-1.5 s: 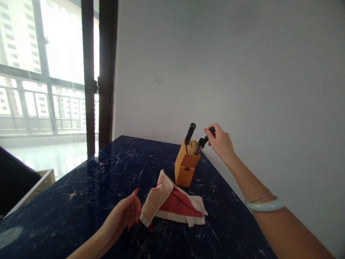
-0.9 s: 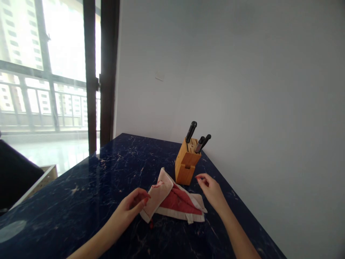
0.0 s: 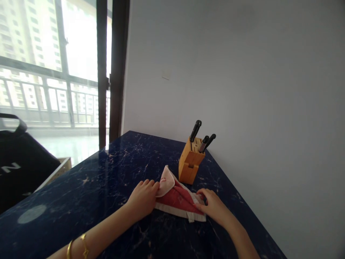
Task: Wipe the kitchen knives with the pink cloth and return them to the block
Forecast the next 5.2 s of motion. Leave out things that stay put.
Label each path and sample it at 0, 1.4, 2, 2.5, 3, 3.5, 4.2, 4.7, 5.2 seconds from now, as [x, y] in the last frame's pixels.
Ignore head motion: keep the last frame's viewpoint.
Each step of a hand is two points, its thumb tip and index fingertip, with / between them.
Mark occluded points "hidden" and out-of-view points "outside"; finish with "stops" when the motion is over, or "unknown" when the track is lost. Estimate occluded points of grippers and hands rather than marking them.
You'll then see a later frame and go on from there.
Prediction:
pink patterned cloth: [177, 198] [160, 196] [159, 195] [161, 195] [161, 194] [160, 196] [160, 192] [159, 194] [157, 194]
left hand: [155, 195]/[159, 190] [134, 179]/[133, 182] [157, 173]/[152, 176] unknown
right hand: [197, 205]/[197, 197] [201, 213]/[195, 202] [193, 204]/[190, 203] [198, 203]/[190, 202] [200, 201]/[193, 198] [198, 204]/[192, 203] [200, 205]/[194, 203] [198, 200]/[193, 195] [192, 211]/[189, 210]

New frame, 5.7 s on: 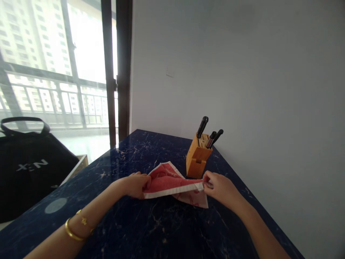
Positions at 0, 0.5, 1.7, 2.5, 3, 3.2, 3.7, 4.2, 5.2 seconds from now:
pink patterned cloth: [174, 185] [185, 182] [192, 171] [188, 197] [189, 201] [189, 199] [189, 197] [189, 196] [187, 195]
left hand: [143, 199]/[149, 189] [152, 188]/[156, 188] [159, 144]/[165, 144] [155, 168]/[163, 165] [159, 172]/[164, 173] [162, 169]/[166, 169] [166, 167]/[168, 167] [170, 166]/[169, 162] [148, 194]/[155, 186]
right hand: [207, 185]/[205, 184] [211, 165]/[206, 164] [233, 154]/[227, 151] [229, 183]/[222, 177] [220, 188]/[215, 186] [218, 184]/[218, 184] [213, 180]/[214, 180] [215, 179]/[213, 178] [225, 223]/[220, 223]

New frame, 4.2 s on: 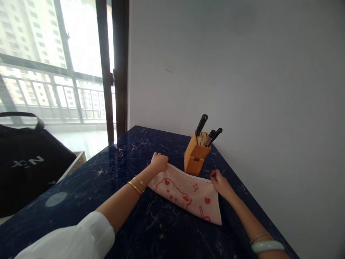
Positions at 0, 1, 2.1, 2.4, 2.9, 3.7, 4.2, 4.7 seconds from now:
pink patterned cloth: [187, 193] [184, 192] [188, 180] [189, 181] [190, 182] [202, 187] [206, 195] [206, 198]
left hand: [168, 164]/[168, 160] [146, 192]/[153, 183] [166, 158]/[165, 153] [165, 161]/[165, 158] [181, 174]/[185, 174] [199, 192]/[199, 189] [197, 193]/[198, 188] [198, 195]/[197, 187]
right hand: [212, 177]/[210, 175] [221, 219]/[216, 219] [215, 181]/[215, 185] [213, 183]/[214, 182] [214, 190]/[218, 196] [219, 171]/[220, 167] [238, 200]/[239, 197] [235, 218]/[244, 228]

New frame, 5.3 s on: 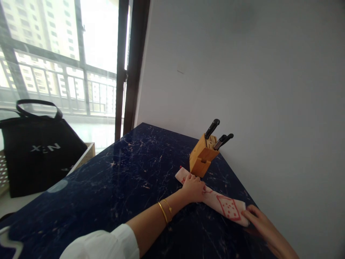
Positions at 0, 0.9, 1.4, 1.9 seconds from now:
pink patterned cloth: [212, 199] [188, 181] [187, 180] [190, 181]
left hand: [203, 194]/[203, 188] [174, 170]/[174, 168] [177, 165]/[174, 170] [179, 172]/[181, 167]
right hand: [240, 207]/[246, 215] [193, 167]/[192, 165] [192, 171]/[193, 170] [203, 188]/[209, 187]

